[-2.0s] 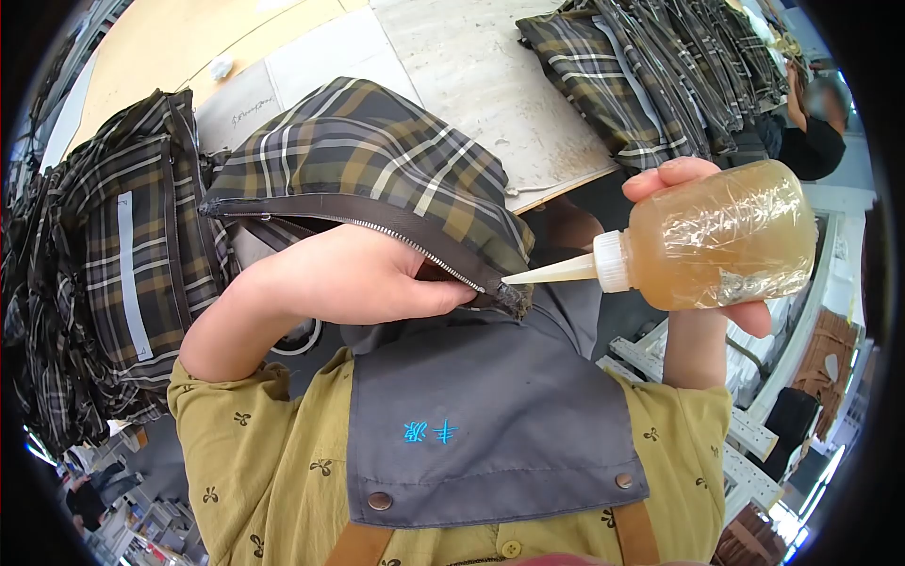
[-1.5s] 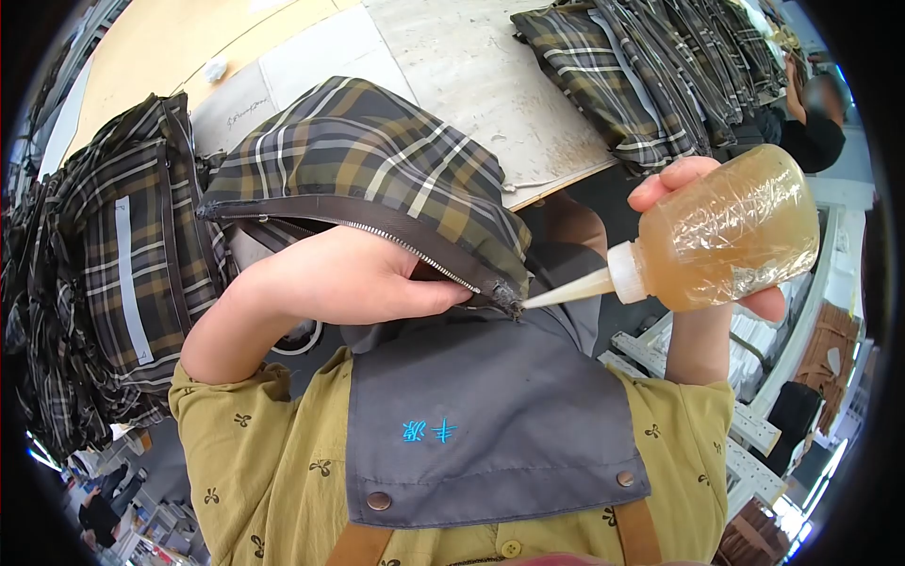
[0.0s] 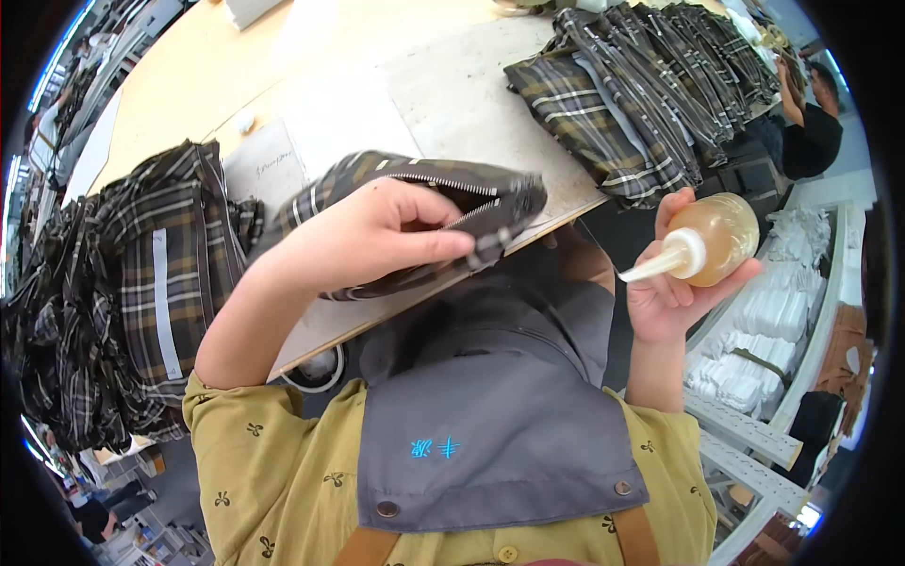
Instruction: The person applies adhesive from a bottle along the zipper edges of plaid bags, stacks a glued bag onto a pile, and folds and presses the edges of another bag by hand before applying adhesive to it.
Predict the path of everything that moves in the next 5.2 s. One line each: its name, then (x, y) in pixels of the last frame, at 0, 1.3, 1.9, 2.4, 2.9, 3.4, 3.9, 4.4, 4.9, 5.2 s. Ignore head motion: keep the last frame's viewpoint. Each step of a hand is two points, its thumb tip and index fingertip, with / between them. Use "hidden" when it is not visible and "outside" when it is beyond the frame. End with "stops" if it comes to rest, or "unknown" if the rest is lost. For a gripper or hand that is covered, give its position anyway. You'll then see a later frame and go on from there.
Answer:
amber glue squeeze bottle: (708, 241) (828, 262) (702, 318) (678, 342) (708, 302) (712, 267) (847, 325) (810, 294) (713, 280) (700, 281)
plaid zippered bag: (403, 219) (448, 217) (463, 223) (461, 226) (456, 228) (453, 230) (446, 231) (452, 231) stops
left hand: (464, 248)/(455, 258) (484, 243)/(521, 202) (471, 250)/(516, 209) (475, 256)/(519, 217) (474, 258)/(518, 219) (473, 256)/(526, 214) (471, 252)/(521, 214) (479, 250)/(529, 212) (482, 243)/(524, 208) (481, 243)/(523, 208)
right hand: (755, 272)/(687, 192) (824, 340)/(813, 209) (675, 399)/(719, 249) (609, 418)/(712, 283) (606, 362)/(737, 235) (746, 331)/(696, 204) (831, 388)/(846, 271) (813, 355)/(814, 247) (740, 346)/(711, 204) (716, 362)/(698, 204)

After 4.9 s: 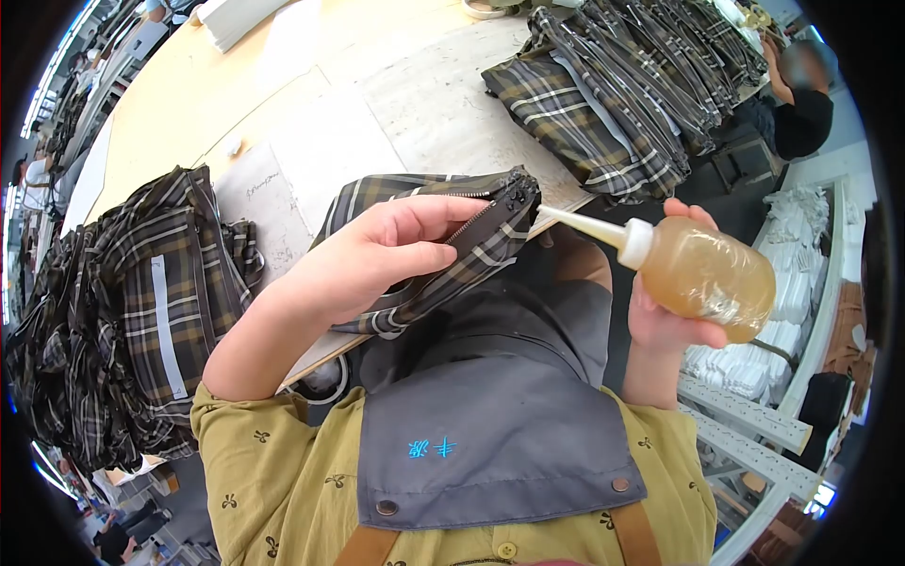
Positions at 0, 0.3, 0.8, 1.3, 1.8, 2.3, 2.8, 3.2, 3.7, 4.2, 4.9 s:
amber glue squeeze bottle: (699, 276) (683, 279) (676, 284) (640, 299) (675, 284) (637, 299) (646, 316) (638, 313) (627, 329) (632, 328) (807, 266)
left hand: (454, 256)/(497, 218) (452, 256)/(495, 218) (447, 259)/(490, 218) (441, 253)/(480, 214) (444, 247)/(481, 213) (451, 247)/(483, 213) (450, 238)/(481, 214) (449, 240)/(477, 213) (444, 239)/(476, 213) (442, 238)/(473, 212) (447, 252)/(479, 225)
right hand: (728, 344)/(694, 196) (702, 363)/(678, 198) (687, 365)/(674, 200) (654, 389)/(637, 216) (691, 379)/(674, 204) (650, 408)/(628, 222) (627, 418)/(649, 237) (626, 396)/(643, 235) (601, 426)/(623, 258) (607, 416)/(641, 246) (806, 336)/(804, 222)

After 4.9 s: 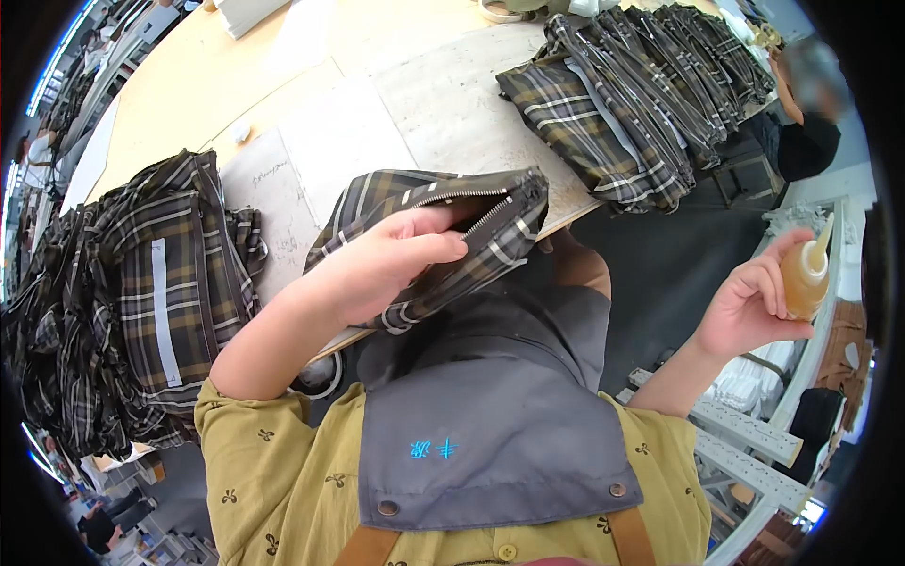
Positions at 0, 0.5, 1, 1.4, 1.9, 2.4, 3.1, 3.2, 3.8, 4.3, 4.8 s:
amber glue squeeze bottle: (806, 279) (836, 324) (833, 373) (800, 285) (694, 222) (624, 237) (604, 251) (602, 252) (611, 239) (630, 208) (617, 222)
plaid zippered bag: (431, 241) (460, 229) (424, 84) (438, 197) (400, 202) (394, 208) (401, 211) (402, 214) (407, 215) stops
left hand: (465, 248)/(494, 224) (398, 187)/(445, 190) (240, 56)/(312, 52) (404, 149)/(408, 170) (413, 181)/(404, 210) (413, 191)/(397, 223) (403, 187)/(396, 221) (404, 189)/(394, 222) (406, 191)/(399, 223) (407, 189)/(400, 218) (416, 196)/(399, 227)
right hand: (803, 344)/(804, 237) (833, 368)/(839, 292) (820, 419)/(843, 346) (805, 353)/(798, 237) (758, 312)/(667, 129) (695, 379)/(590, 154) (665, 372)/(573, 178) (664, 374)/(573, 183) (666, 378)/(586, 164) (700, 309)/(599, 155) (688, 335)/(590, 171)

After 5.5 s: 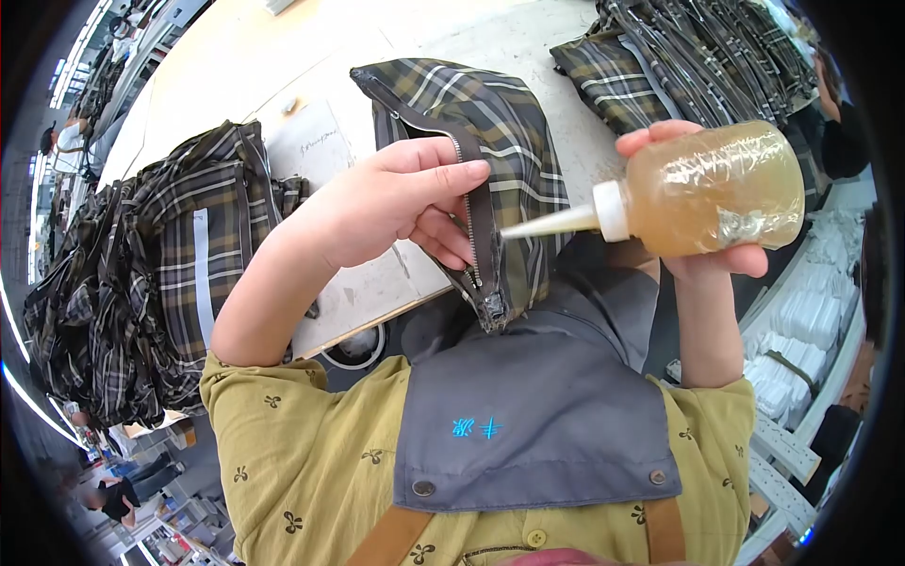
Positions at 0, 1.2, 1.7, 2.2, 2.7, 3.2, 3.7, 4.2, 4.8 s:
amber glue squeeze bottle: (704, 191) (799, 200) (592, 31) (463, 20) (467, 13) stops
plaid zippered bag: (478, 184) (481, 147) (450, 150) (440, 139) (471, 151) (498, 162) (506, 162) (509, 137) (522, 131)
left hand: (483, 165)/(470, 196) (460, 94)/(457, 126) (509, 141)/(496, 175) (480, 140)/(476, 172) (488, 121)/(489, 140) (527, 104)/(520, 124) (502, 69)/(503, 112) (352, 140)/(358, 133) (369, 113)/(376, 99)
right hand: (771, 314)/(688, 137) (827, 249)/(798, 158) (612, 11)/outside (473, 20)/(440, 11) (639, 167)/(647, 147) (564, 253)/(592, 216) (588, 186)/(600, 179) (624, 146)/(632, 139) (652, 140)/(659, 130)

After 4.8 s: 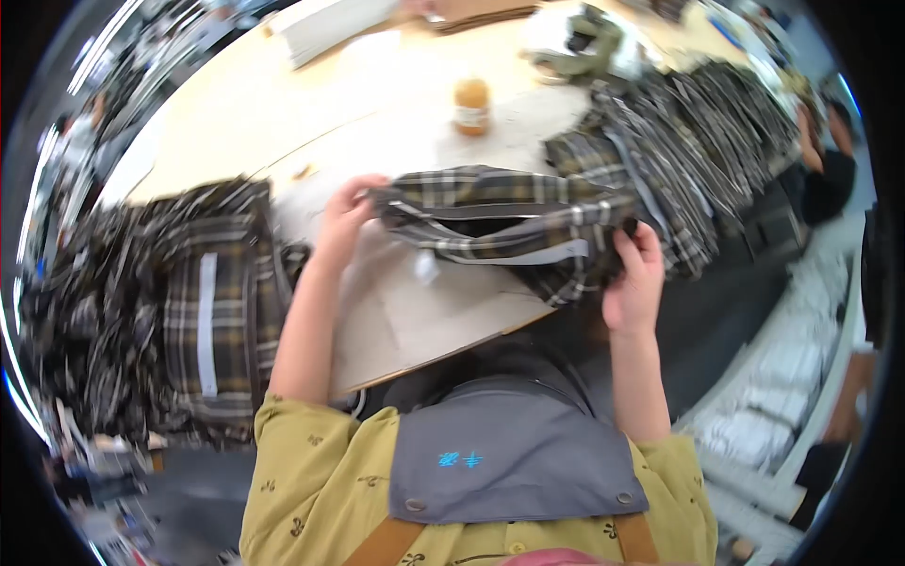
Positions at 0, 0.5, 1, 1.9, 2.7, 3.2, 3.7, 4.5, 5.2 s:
plaid zippered bag: (509, 226) (589, 242) (607, 225) (604, 211) (607, 233) (591, 215) stops
left hand: (375, 196)/(383, 184) (453, 86)/(462, 79) (567, 97)/(569, 95) (569, 103)/(564, 97) (559, 161)/(555, 156) (521, 173)/(515, 158) (263, 305)/(243, 289) (374, 146)/(360, 124) (353, 176)/(345, 173)
right hand: (622, 236)/(629, 227) (680, 314)/(696, 296) (665, 314)/(676, 312) (666, 296)/(673, 289) (657, 284)/(676, 285) (613, 320)/(617, 314) (490, 304)/(488, 297) (492, 297)/(492, 287) (490, 291)/(489, 282)

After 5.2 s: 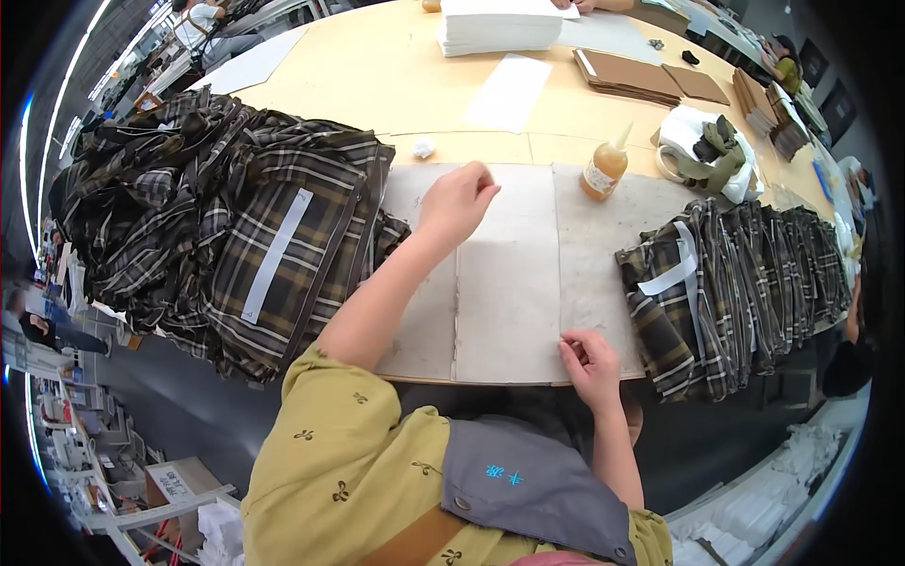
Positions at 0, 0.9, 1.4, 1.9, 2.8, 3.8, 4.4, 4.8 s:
plaid zippered bag: (288, 258) (288, 258) (288, 258) (288, 258) (288, 262) (479, 337) (519, 319) (529, 287)
left hand: (492, 189)/(484, 182) (505, 145)/(495, 126) (540, 164)/(532, 158) (504, 137)/(504, 122) (329, 262)/(319, 251) (552, 342)/(545, 322) (494, 279)/(494, 275) (500, 294)/(507, 278)
right hand: (565, 345)/(568, 337) (563, 350)/(566, 340) (567, 349)/(569, 340) (567, 349)/(569, 340) (560, 354)/(564, 343) (567, 394)/(577, 327) (580, 331)/(590, 306) (586, 328)/(609, 294)

